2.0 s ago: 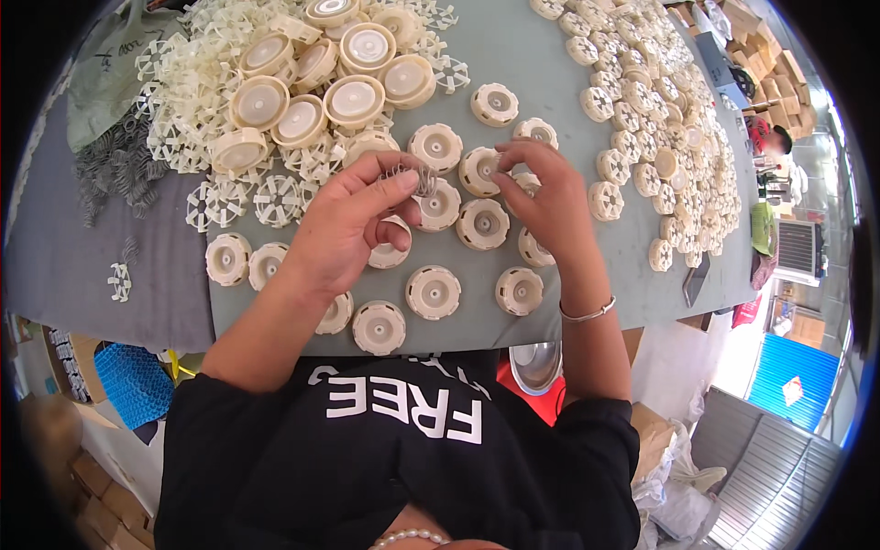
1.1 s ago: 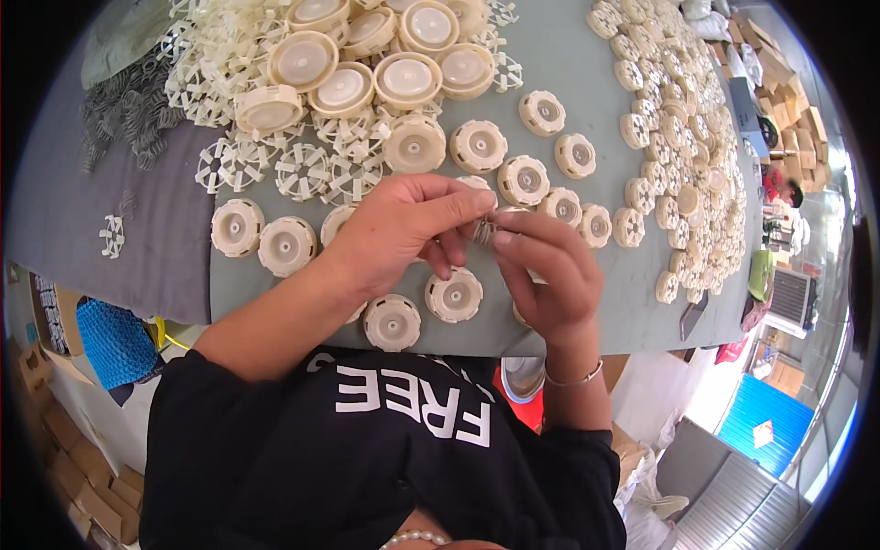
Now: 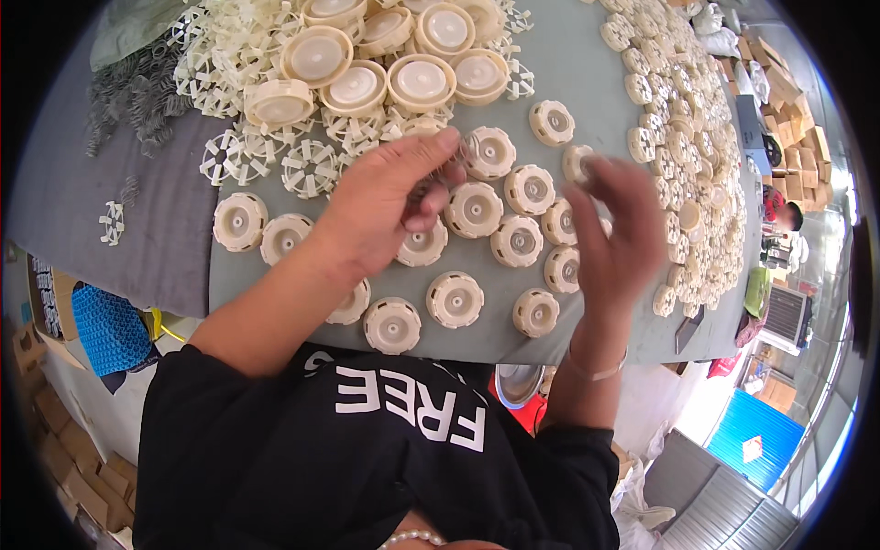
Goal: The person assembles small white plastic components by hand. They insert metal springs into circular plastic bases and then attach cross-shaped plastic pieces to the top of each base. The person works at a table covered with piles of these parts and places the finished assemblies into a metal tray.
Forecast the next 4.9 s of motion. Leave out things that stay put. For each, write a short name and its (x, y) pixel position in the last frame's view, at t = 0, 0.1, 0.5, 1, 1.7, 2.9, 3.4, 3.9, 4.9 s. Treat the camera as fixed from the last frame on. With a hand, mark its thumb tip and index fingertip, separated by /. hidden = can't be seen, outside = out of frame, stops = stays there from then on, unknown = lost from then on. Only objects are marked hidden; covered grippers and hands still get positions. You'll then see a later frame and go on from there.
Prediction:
bunch of metal springs: (447, 162) (452, 161) (487, 191) (460, 227) (476, 263) (403, 280) (339, 190) hidden hidden
left hand: (449, 142)/(467, 161) (450, 143)/(470, 160) (473, 172)/(489, 188) (479, 183)/(505, 201) (459, 275)/(538, 208) (391, 295)/(410, 257) (350, 203)/(348, 182) (402, 182)/(392, 149) (308, 34)/(324, 24)
right hand: (557, 187)/(583, 169) (526, 173)/(543, 148) (493, 219)/(492, 173) (521, 227)/(527, 188) (485, 281)/(500, 256) (458, 311)/(468, 286) (429, 240)/(435, 214) (448, 157)/(452, 115) (398, 195)/(410, 138)

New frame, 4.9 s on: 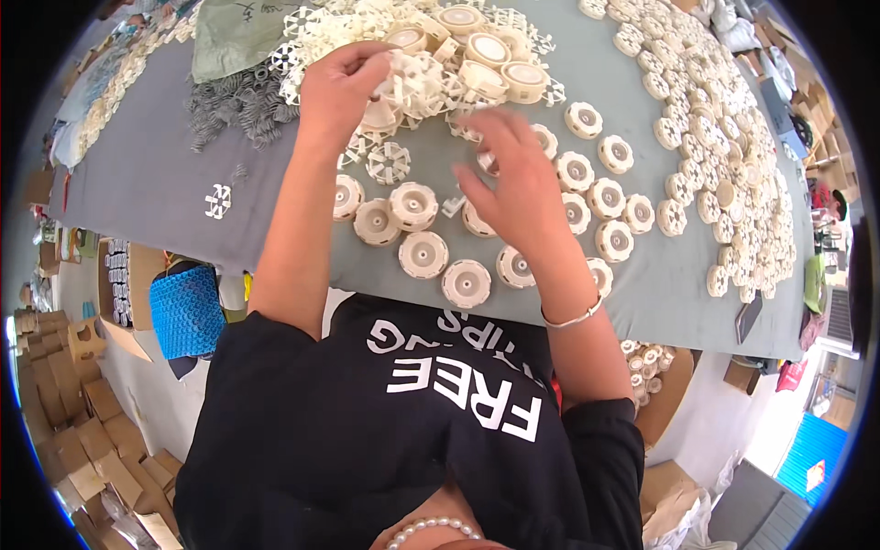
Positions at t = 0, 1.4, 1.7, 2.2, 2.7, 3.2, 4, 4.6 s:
bunch of metal springs: hidden (215, 108) (389, 158) (525, 308) (521, 344) (524, 332) (493, 330) (429, 319)
left hand: (386, 63)/(395, 57) (207, 103)/(219, 95) (361, 146)/(385, 132) (532, 330)/(550, 294) (536, 336)/(550, 335) (531, 353)/(538, 321) (497, 329)/(516, 316) (426, 308)/(436, 295)
right hand: (461, 167)/(465, 124) (636, 315)/(647, 289) (625, 300)/(649, 274) (551, 326)/(564, 306) (609, 293)/(621, 277) (552, 337)/(557, 324) (505, 359)/(527, 325) (473, 288)/(475, 273)

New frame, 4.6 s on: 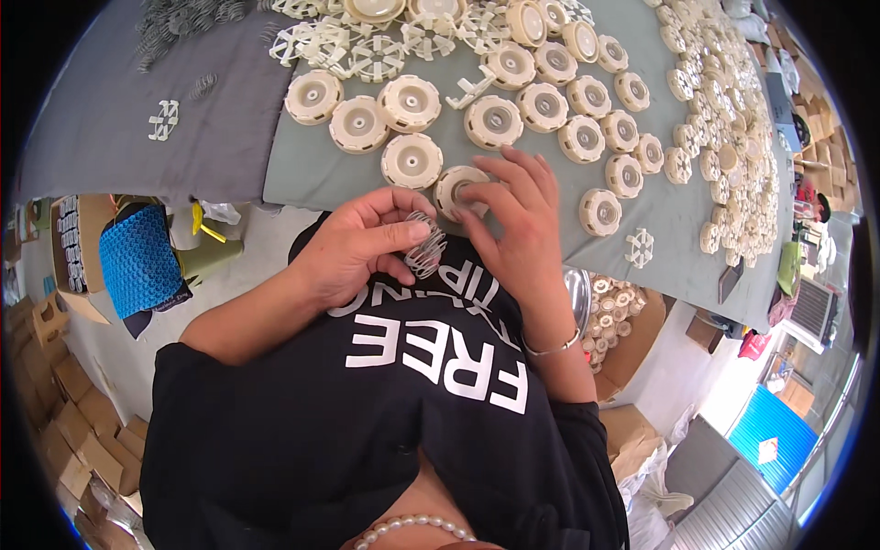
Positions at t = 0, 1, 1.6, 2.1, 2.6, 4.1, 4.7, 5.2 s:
bunch of metal springs: (424, 243) (383, 223) (367, 167) (392, 210) (374, 177) (369, 211) (299, 146) (261, 122)
round cream plastic base: (374, 5) (374, 5) (374, 5) (374, 5) (374, 5) (374, 5) (374, 2) (310, 162)
left hand: (422, 230)/(430, 214) (377, 197)/(392, 194) (371, 168)/(385, 141) (383, 165)/(401, 186) (357, 138)/(384, 154) (373, 169)/(385, 177) (314, 138)/(311, 120) (283, 118)/(286, 103)
right hand: (474, 209)/(481, 191) (428, 162)/(430, 153) (405, 167)/(411, 131) (419, 253)/(389, 234) (389, 255)/(396, 241) (429, 148)/(434, 102) (391, 8)/outside (360, 162)/(353, 138)

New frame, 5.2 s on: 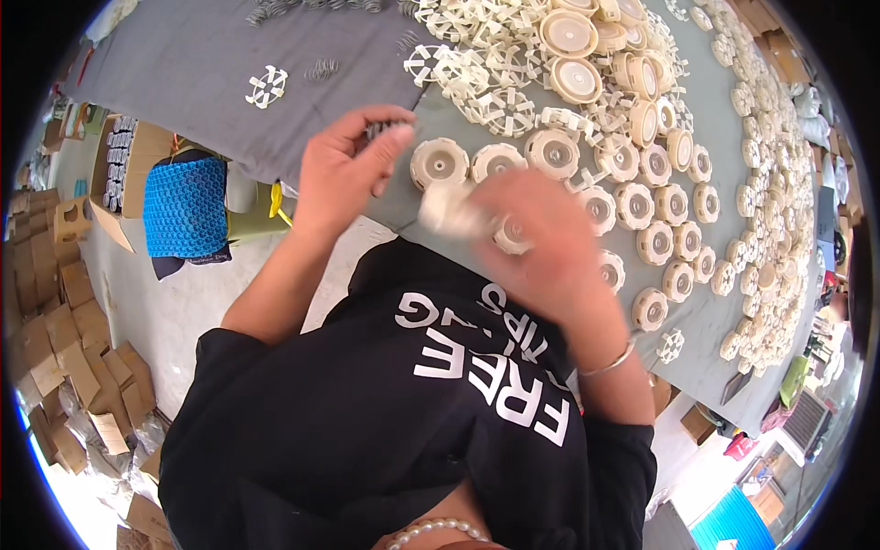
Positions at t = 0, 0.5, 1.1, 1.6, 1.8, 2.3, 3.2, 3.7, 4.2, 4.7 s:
bunch of metal springs: (382, 132) (396, 167) (450, 234) (406, 196) (404, 178) (429, 204) (389, 144) (402, 86) (574, 352) (689, 319)
round cream plastic base: (447, 209) (455, 208) (472, 196) stops
round cream plastic base: hidden hidden hidden hidden hidden hidden hidden hidden (713, 321) (695, 299)
left hand: (408, 138)/(412, 122) (411, 176)/(413, 155) (457, 240)/(470, 223) (401, 169)/(422, 167) (405, 177)/(425, 166) (432, 213)/(443, 184) (369, 136)/(391, 132) (382, 74)/(409, 68) (583, 349)/(587, 348) (692, 339)/(689, 330)
right hand: (482, 219)/(486, 197) (460, 234)/(466, 217) (479, 254)/(493, 231) (446, 222)/(463, 206) (443, 221)/(458, 198) (451, 229)/(461, 195) (453, 149)/(461, 135) (547, 59)/(559, 14) (717, 323)/(714, 308) (702, 314)/(699, 312)

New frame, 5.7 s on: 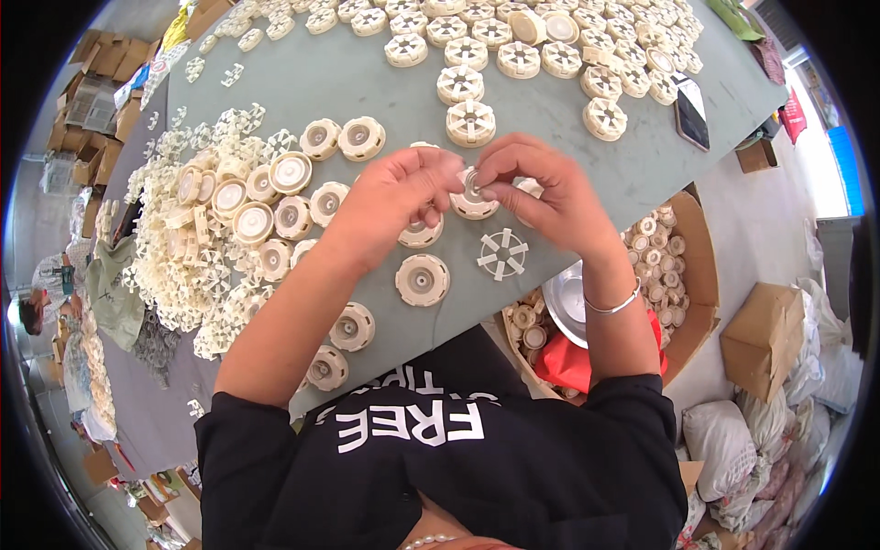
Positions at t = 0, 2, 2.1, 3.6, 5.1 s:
white spoked plastic piece: (502, 253) (586, 212) (580, 218) hidden hidden
bunch of white spoked plastic pieces: hidden hidden hidden (213, 254) (369, 467)
left hand: (445, 171)/(458, 168) (517, 286)/(518, 229) (518, 287)/(513, 231) (224, 249)/(218, 237) (389, 471)/(420, 445)
right hand: (489, 196)/(482, 184) (594, 240)/(594, 193) (590, 244)/(591, 196) (512, 206)/(507, 195) (441, 254)/(433, 219)

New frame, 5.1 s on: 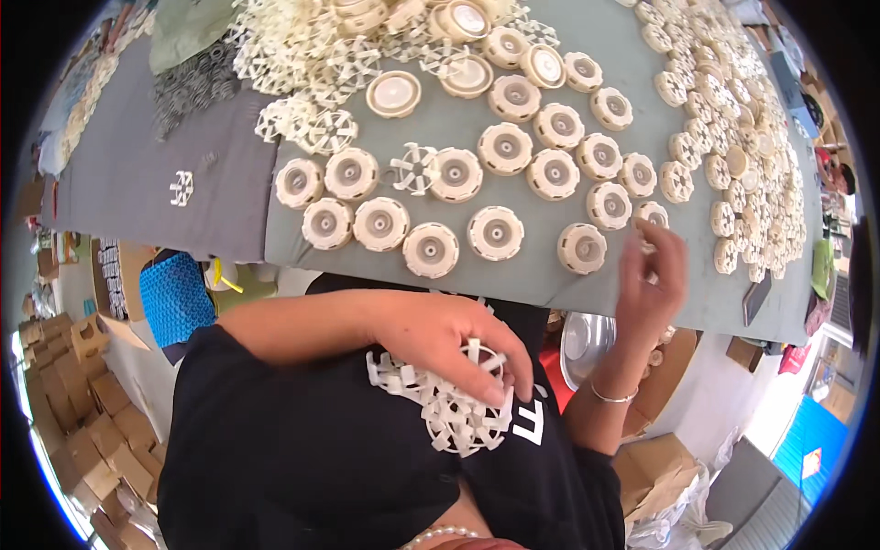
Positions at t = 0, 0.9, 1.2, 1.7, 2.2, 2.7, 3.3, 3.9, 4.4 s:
bunch of white spoked plastic pieces: (447, 392) (333, 319) (316, 320) (364, 339) (367, 324) (374, 328) (446, 338) (489, 302) (489, 313)
white spoked plastic piece: hidden (499, 153) (475, 369) (530, 348) (498, 236) (490, 231) stops
left hand: (490, 410)/(525, 394) (369, 327)/(395, 313) (302, 268)/(363, 282) (392, 300)/(427, 314) (403, 285)/(433, 306) (413, 280)/(440, 304) (473, 295)/(490, 307) (501, 304)/(510, 277) (500, 326)/(522, 268)
right hand: (611, 246)/(630, 221) (477, 93)/(474, 124) (471, 399)/(466, 347) (522, 387)/(512, 318) (501, 269)/(510, 208) (473, 293)/(505, 216) (489, 361)/(497, 339) (494, 339)/(535, 280) (505, 355)/(527, 297)

